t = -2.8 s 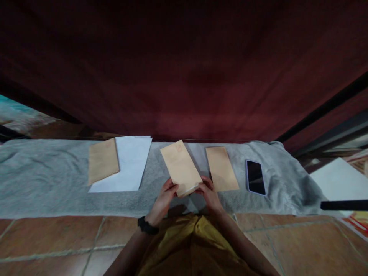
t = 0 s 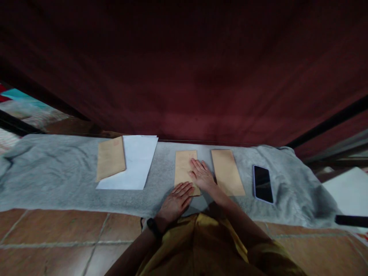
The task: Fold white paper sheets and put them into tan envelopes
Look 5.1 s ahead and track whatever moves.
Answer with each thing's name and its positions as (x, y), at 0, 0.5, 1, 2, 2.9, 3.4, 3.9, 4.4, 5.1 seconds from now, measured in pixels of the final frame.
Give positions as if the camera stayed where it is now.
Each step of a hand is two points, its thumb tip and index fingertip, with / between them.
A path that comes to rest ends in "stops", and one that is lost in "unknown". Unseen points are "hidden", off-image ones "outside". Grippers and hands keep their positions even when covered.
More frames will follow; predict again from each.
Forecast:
left hand: (191, 200)/(195, 190) (190, 187)/(193, 177) (192, 170)/(193, 160) (184, 195)/(190, 186) (186, 216)/(186, 195) (180, 207)/(180, 194) (180, 193)/(179, 180) (191, 197)/(192, 183) (195, 167)/(197, 159)
right hand: (191, 173)/(189, 162) (193, 199)/(190, 185) (196, 197)/(190, 187) (194, 203)/(186, 195) (199, 206)/(193, 194) (202, 207)/(196, 195) (200, 202)/(194, 191) (193, 209)/(190, 195) (193, 206)/(188, 194)

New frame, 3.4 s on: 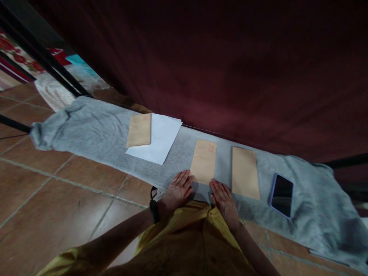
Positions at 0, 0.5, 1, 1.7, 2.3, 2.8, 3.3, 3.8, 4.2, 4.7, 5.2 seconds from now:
tan envelope: (204, 162) (204, 161) (203, 161) (203, 161) (204, 160) (204, 160) (203, 161) (204, 161) (203, 160) (209, 154) (210, 157)
left hand: (192, 189)/(194, 178) (195, 176)/(197, 165) (204, 183)/(208, 171) (213, 158)/(217, 151) (209, 181)/(217, 171) (196, 198)/(204, 180) (193, 196)/(199, 180) (194, 195)/(198, 180) (192, 184)/(196, 174) (204, 170)/(202, 159) (208, 172)/(204, 160)
right hand: (213, 195)/(210, 183) (212, 191)/(208, 179) (203, 194)/(202, 182) (204, 192)/(202, 179) (204, 192)/(201, 182) (207, 192)/(203, 181) (206, 191)/(204, 179) (203, 193)/(203, 179) (204, 193)/(206, 179) (213, 178)/(211, 166) unknown

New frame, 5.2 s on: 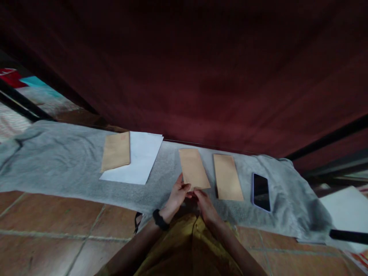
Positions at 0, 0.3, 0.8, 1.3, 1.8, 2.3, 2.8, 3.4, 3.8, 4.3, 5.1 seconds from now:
tan envelope: (194, 169) (189, 172) stops
left hand: (193, 184)/(188, 173) (181, 188)/(180, 174) (198, 169)/(197, 159) (201, 176)/(203, 165) (201, 200)/(205, 186) (196, 213)/(203, 200) (193, 212)/(203, 202) (192, 218)/(199, 205) (191, 219)/(199, 206) (197, 192)/(199, 178) (193, 184)/(195, 173)

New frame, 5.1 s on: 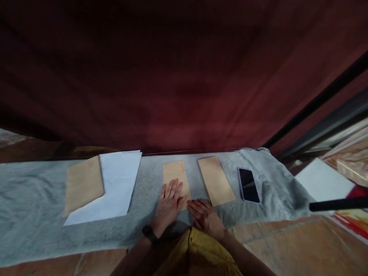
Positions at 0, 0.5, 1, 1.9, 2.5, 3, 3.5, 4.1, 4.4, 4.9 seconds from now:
tan envelope: (177, 184) (176, 185) (178, 178) (217, 179) stops
white paper sheet: (109, 187) (109, 187) (109, 187) (109, 187) (109, 187) (109, 187) (106, 187) (136, 197) (161, 193) (165, 192)
left hand: (182, 198)/(182, 184) (170, 205)/(167, 195) (180, 204)/(175, 198) (202, 204)/(199, 200) (192, 203)/(192, 202) (142, 197)/(145, 190) (128, 203)/(129, 197) (158, 202)/(163, 197) (184, 208)/(188, 203) (172, 205)/(168, 191)
right hand: (193, 219)/(185, 207) (189, 212)/(186, 199) (196, 202)/(198, 188) (233, 194)/(231, 197) (233, 196)/(235, 194) (231, 203)/(238, 196) (218, 207)/(220, 196) (191, 205)/(189, 197) (183, 196)/(183, 191) (180, 198)/(179, 185)

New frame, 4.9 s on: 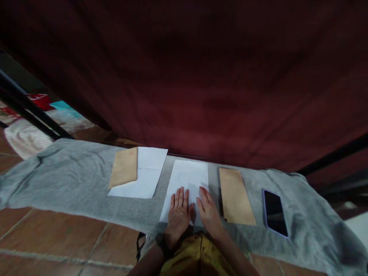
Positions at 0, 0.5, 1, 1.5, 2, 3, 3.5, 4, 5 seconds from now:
left hand: (189, 206)/(188, 192) (175, 201)/(171, 188) (193, 178)/(192, 169) (184, 174)/(185, 165) (180, 169)/(176, 162) (177, 181)/(175, 171) (184, 209)/(188, 194) (171, 211)/(169, 196) (177, 197)/(174, 183)
right hand: (199, 201)/(199, 189) (194, 202)/(199, 188) (197, 202)/(202, 188) (187, 174)/(187, 167) (198, 170)/(203, 164) (201, 177)/(206, 169) (187, 207)/(188, 192) (196, 206)/(201, 191) (198, 201)/(204, 187)

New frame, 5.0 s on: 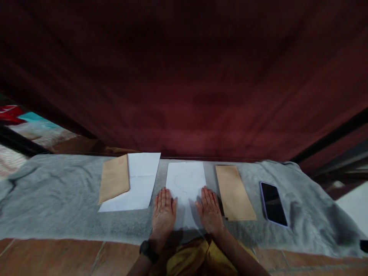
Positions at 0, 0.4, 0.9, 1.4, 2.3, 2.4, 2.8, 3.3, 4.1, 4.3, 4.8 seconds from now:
left hand: (175, 202)/(170, 188) (185, 177)/(187, 168) (177, 180)/(173, 171) (168, 203)/(162, 197) (161, 213)/(163, 206) (161, 212)/(162, 206) (167, 206)/(166, 210) (165, 207)/(164, 211) (182, 197)/(185, 184) (182, 193)/(182, 181) (174, 192)/(170, 181)
right hand: (198, 203)/(201, 189) (188, 176)/(188, 169) (193, 171)/(196, 163) (197, 181)/(197, 173) (208, 211)/(204, 200) (208, 207)/(204, 204) (209, 201)/(207, 202) (209, 205)/(209, 192) (188, 194)/(186, 184) (190, 193)/(190, 182) (197, 192)/(203, 180)

